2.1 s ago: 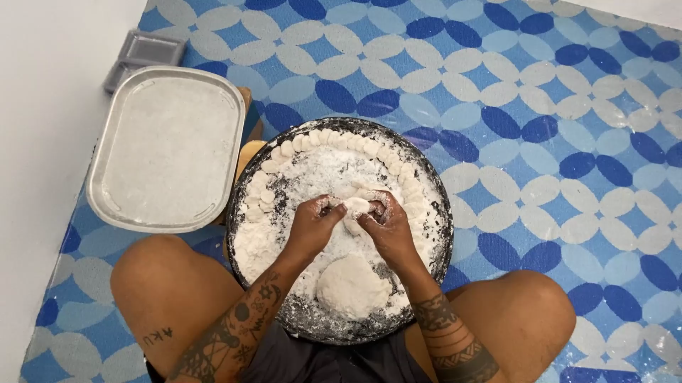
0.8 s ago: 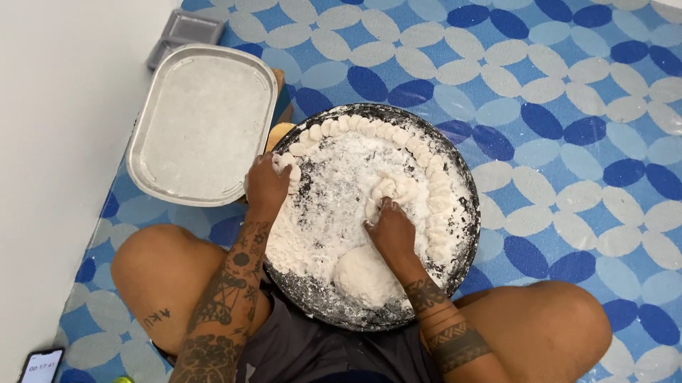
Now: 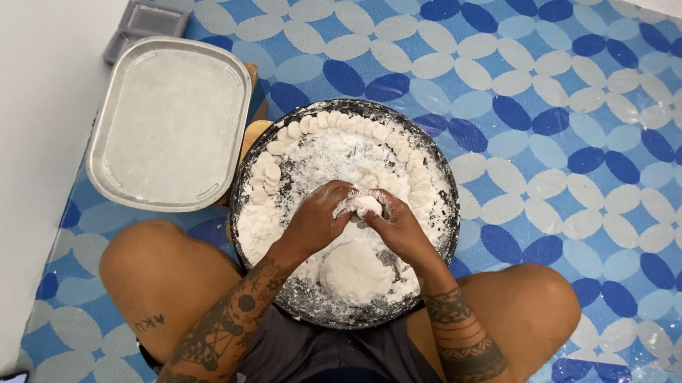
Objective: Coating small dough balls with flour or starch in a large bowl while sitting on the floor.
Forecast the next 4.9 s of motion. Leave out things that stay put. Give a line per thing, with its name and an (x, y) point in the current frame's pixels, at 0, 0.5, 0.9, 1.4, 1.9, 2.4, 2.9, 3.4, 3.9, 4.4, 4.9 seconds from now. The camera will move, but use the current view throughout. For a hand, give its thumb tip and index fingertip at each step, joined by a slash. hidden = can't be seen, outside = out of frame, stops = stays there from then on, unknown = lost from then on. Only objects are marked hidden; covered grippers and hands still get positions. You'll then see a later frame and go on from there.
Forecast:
small floured dough ball: (364, 204) (371, 191) (357, 188) (353, 188) (353, 193) (304, 169) (361, 199) (365, 194) (348, 182) (343, 193) (337, 204)
left hand: (349, 210)/(353, 198) (355, 196)/(357, 188) (344, 181)/(343, 178) (345, 200)/(350, 180) (348, 192)/(348, 190) (317, 177)/(319, 171) (343, 209)/(344, 195) (351, 218)/(351, 188) (350, 194)/(348, 177) (271, 224)/(272, 216) (267, 226)/(272, 214)
right hand: (364, 216)/(358, 196) (369, 195)/(367, 187) (370, 210)/(366, 202) (389, 218)/(393, 190) (370, 222)/(368, 208) (366, 233)/(363, 212) (365, 210)/(366, 190) (377, 202)/(370, 189) (375, 203)/(386, 178) (359, 215)/(362, 196) (338, 226)/(339, 205)

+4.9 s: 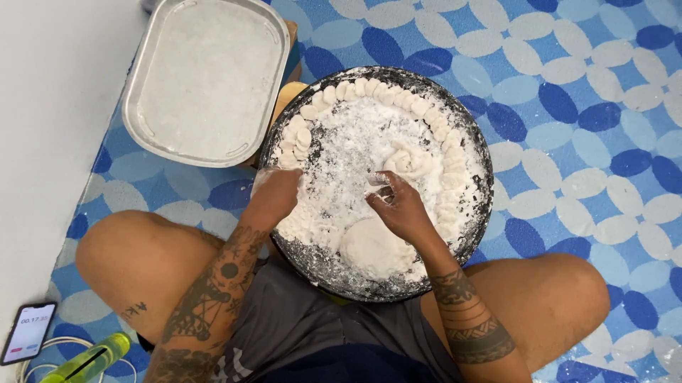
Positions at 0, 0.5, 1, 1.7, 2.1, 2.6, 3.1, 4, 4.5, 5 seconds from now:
small floured dough ball: (369, 175) (362, 186) (419, 164) (406, 169) (399, 166) (402, 169) (406, 171) (412, 164) (412, 164) (405, 170)
left hand: (293, 192)/(298, 181) (351, 184)/(333, 159) (391, 171)/(388, 148) (392, 174)/(382, 153) (388, 169)/(382, 162) (396, 174)/(384, 157) (393, 184)/(388, 166) (396, 183)/(400, 151) stops
right hand: (367, 198)/(370, 178) (359, 200)/(365, 178) (427, 176)/(424, 167) (410, 180)/(405, 167) (406, 188)/(411, 163) (410, 176)/(407, 168) (419, 167)/(410, 166) (415, 170)/(420, 159) (418, 166)/(417, 158) (405, 176)/(407, 160)

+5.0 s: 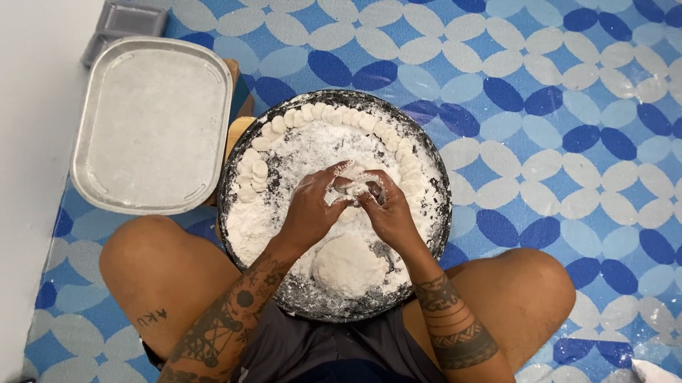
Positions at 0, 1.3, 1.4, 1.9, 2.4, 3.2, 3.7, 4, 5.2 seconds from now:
left hand: (350, 199)/(344, 168) (361, 203)/(352, 175) (356, 197)/(349, 177) (346, 190)/(338, 175) (355, 195)/(344, 182) (345, 187)/(339, 176) (325, 179)/(341, 181) (331, 184)/(338, 182) (342, 183)/(342, 184)
right hand: (358, 194)/(357, 178) (363, 182)/(365, 175) (374, 195)/(374, 188) (360, 188)/(358, 185) (362, 190)/(360, 182) (355, 194)/(354, 183) (364, 199)/(365, 186) (347, 198)/(352, 181) (347, 200)/(360, 169)

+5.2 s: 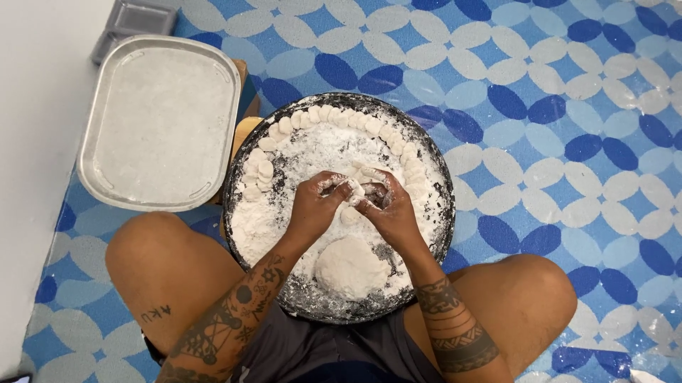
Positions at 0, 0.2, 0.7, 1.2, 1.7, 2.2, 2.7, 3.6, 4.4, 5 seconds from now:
small floured dough ball: (355, 191) (356, 191) (355, 188) (358, 194) (361, 187) (361, 185) (353, 194) (274, 161) stops
small floured dough lump: (351, 216) (351, 216) (351, 216) (351, 216) (351, 216) (351, 216) (351, 216) (353, 208) (359, 193) (370, 182)
left hand: (349, 185)/(349, 186) (350, 187)/(349, 185) (345, 182)/(349, 188) (354, 197)/(353, 189) (353, 192)/(349, 175) (335, 190)/(339, 185) (345, 182)/(345, 191) (271, 165)/(264, 155) (353, 201)/(351, 192) (344, 197)/(344, 189)
right hand: (353, 202)/(366, 171) (352, 200)/(364, 178) (356, 198)/(364, 179) (361, 208)/(367, 182) (365, 195)/(373, 176) (377, 196)/(385, 179) (353, 203)/(362, 178) (353, 232)/(347, 213) (361, 200)/(359, 189) (393, 177)/(397, 164)

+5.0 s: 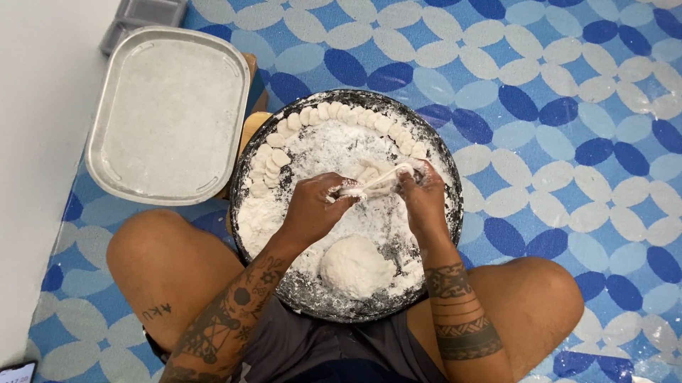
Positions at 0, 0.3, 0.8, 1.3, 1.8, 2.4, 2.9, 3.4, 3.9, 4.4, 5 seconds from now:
small floured dough lump: (378, 182) (436, 165) (358, 182) (372, 179) (361, 191) (369, 181) (356, 186) (357, 192) (359, 188) (365, 185) (353, 190)
left hand: (352, 196)/(353, 188) (320, 174)/(319, 160) (335, 192)/(332, 170) (357, 197)/(341, 156) (354, 202)/(344, 183) (354, 183)/(332, 171) (326, 168)/(349, 173) (341, 191)/(334, 175) (347, 190)/(349, 184) (353, 190)/(352, 189) (334, 183)/(342, 186)
right hand: (402, 177)/(406, 164) (433, 169)/(446, 163) (367, 200)/(365, 178) (378, 190)/(384, 176) (361, 194)/(358, 190) (379, 193)/(390, 174) (374, 198)/(377, 175) (365, 204)/(370, 174) (392, 194)/(380, 182) (381, 191)/(373, 184) (363, 204)/(366, 184)

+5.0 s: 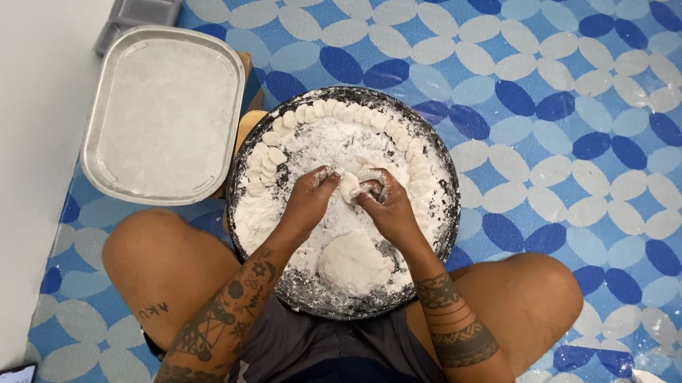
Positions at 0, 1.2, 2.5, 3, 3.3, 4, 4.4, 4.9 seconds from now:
small floured dough lump: (348, 186) hidden hidden hidden (320, 194) (367, 188) (377, 190) (374, 183)
left hand: (329, 180)/(337, 183) (264, 177)/(251, 164) (246, 176)/(219, 161) (267, 181)/(243, 164) (311, 203)/(305, 189) (358, 195)/(354, 166) (369, 209)/(371, 182) (362, 192)/(364, 195)
right hand: (359, 201)/(362, 180) (305, 231)/(300, 224) (282, 217)/(282, 197) (283, 217)/(292, 199) (327, 197)/(334, 176) (371, 196)/(373, 182) (390, 186)/(399, 183) (379, 191)/(379, 184)

